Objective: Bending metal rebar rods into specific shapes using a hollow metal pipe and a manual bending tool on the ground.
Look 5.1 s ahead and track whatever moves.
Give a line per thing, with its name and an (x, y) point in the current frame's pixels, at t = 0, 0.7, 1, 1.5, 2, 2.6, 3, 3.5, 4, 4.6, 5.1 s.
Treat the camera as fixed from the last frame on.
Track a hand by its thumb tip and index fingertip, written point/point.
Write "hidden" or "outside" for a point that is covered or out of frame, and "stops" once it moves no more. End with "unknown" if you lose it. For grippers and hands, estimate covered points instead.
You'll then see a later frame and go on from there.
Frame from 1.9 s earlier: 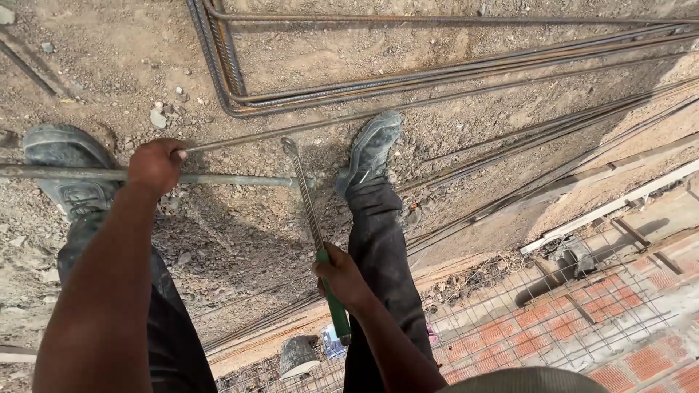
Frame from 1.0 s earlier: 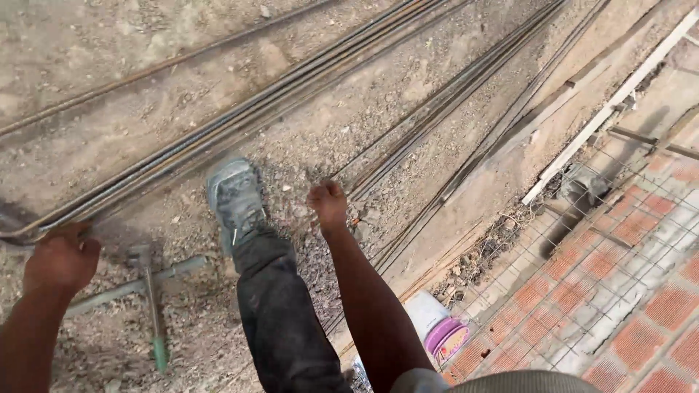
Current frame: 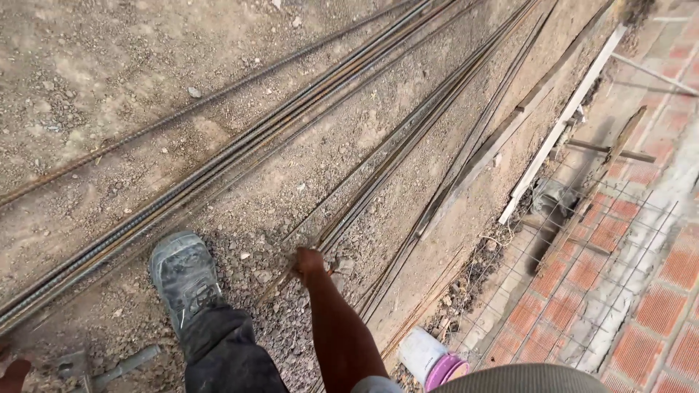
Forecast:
rusty straight rebar rod: (404, 147) (442, 125) (381, 142) stops
gray straight rebar rod: hidden hidden hidden (392, 161) (425, 166) (251, 159) (207, 170) (175, 188) (195, 176) stops
left hand: (52, 338)/(30, 321) (87, 330)/(91, 314) (161, 356)/(161, 331) outside (165, 339)/(155, 323) (35, 342)/(57, 334) outside outside outside outside outside
right hand: (290, 250)/(295, 256) (340, 266)/(345, 265) (291, 259)/(302, 250) (307, 263)/(306, 261) (334, 274)/(334, 277) (137, 263)/(141, 262) (87, 275)/(96, 283) (83, 275)/(93, 284) (72, 281)/(84, 290) (66, 355)/(73, 361) unknown

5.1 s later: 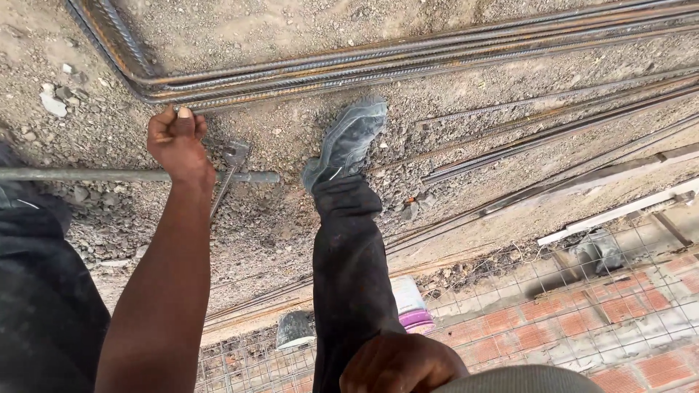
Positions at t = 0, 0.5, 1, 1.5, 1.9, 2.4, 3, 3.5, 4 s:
green-handled rebar bending tool: (222, 194) (222, 194) (222, 194) (222, 194) (222, 194) (222, 194) (222, 194) (227, 187) (265, 247)
long ribbed rebar rod: (471, 61) (471, 61) (471, 61) (471, 61) (471, 61) (471, 61) (471, 61) (398, 74) (320, 85)
gray straight rebar rod: (442, 70) (429, 72) (422, 70) (422, 71) (426, 65) (551, 147) (508, 170) stops
left hand: (181, 113)/(174, 111) (180, 108)/(175, 103) (179, 109)/(175, 104) (181, 110)/(176, 104) (180, 114)/(175, 106) (385, 235)/(385, 232) (138, 166)/(129, 148) (189, 108)/(198, 115) (73, 120)/(88, 131)

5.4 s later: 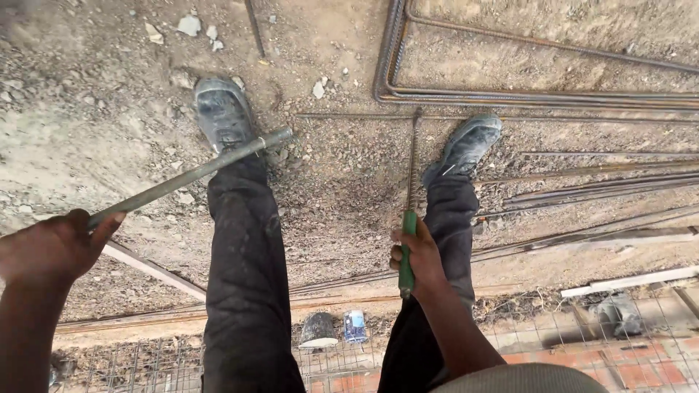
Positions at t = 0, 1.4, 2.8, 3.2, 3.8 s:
green-handled rebar bending tool: (411, 205) (429, 216) (431, 224) (429, 223) (428, 233)
hollow gray metal pipe: (142, 199) (159, 172) (141, 146) (154, 149) (218, 137)
long ribbed rebar rod: (508, 118) (508, 118) (508, 118) (508, 118) (523, 127)
left hand: (122, 212)/(86, 232) (125, 189)/(93, 198) (266, 189)/(249, 172) (113, 158)/(78, 174) (206, 142)/(186, 138)
right hand: (398, 233)/(403, 219) (428, 253)/(431, 246) (429, 264)/(427, 242) (428, 261)/(427, 244) (426, 272)/(426, 253)

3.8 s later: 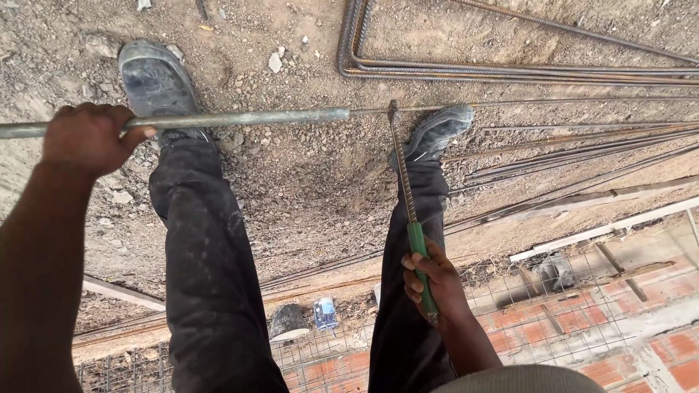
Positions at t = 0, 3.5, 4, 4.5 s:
green-handled rebar bending tool: (412, 216) (381, 209) (373, 182) (367, 160)
hollow gray metal pipe: (164, 122) hidden hidden (238, 194)
long ribbed rebar rod: (502, 103) (585, 113) (615, 101) (653, 86)
right hand: (414, 257)/(411, 237) (396, 183)/(406, 182) unknown

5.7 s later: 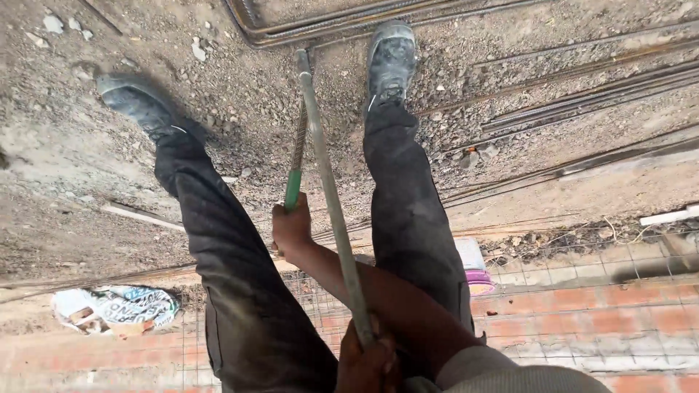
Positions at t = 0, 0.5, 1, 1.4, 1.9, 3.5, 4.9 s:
green-handled rebar bending tool: (297, 158) (291, 170) (311, 169) (302, 172) (290, 165) (333, 162) (393, 108)
hollow gray metal pipe: (336, 218) (252, 298) (275, 255) (289, 239) (310, 223) (343, 242) hidden
long ribbed rebar rod: (470, 13) (474, 37) (447, 29) (476, 21) (464, 10) (466, 22) (520, 18)
left hand: (388, 342)/(378, 334) outside/(274, 376) outside outside outside/(334, 391) outside unknown
right hand: (279, 208)/(283, 200) (272, 191)/(282, 191) (304, 203)/(310, 199) (285, 203)/(298, 199) (266, 200)/(275, 200) (331, 202)/(328, 191) (423, 145)/(443, 144)

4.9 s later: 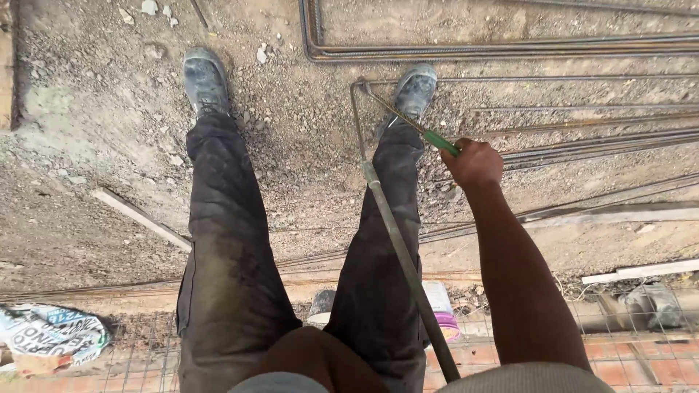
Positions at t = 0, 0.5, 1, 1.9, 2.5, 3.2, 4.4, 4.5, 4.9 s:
green-handled rebar bending tool: (421, 129) (409, 133) (352, 160) (372, 160) (361, 161) (339, 179) (340, 181) (340, 181) (315, 183)
hollow gray metal pipe: hidden hidden (330, 238) (384, 223) (360, 239) (346, 230) (346, 230) (345, 231) (311, 199)
long ribbed rebar rod: (513, 79) (514, 74) (509, 72) (502, 72) (484, 70) (447, 54) (446, 62) (442, 62) (437, 69)
right hand: (442, 157)/(454, 159) (427, 162)/(436, 152) (337, 205)/(335, 187) (376, 207)/(384, 202) (355, 212)/(369, 190) (337, 229)/(348, 204) (339, 226)/(349, 202) (339, 226)/(349, 203) (359, 199)/(358, 187)

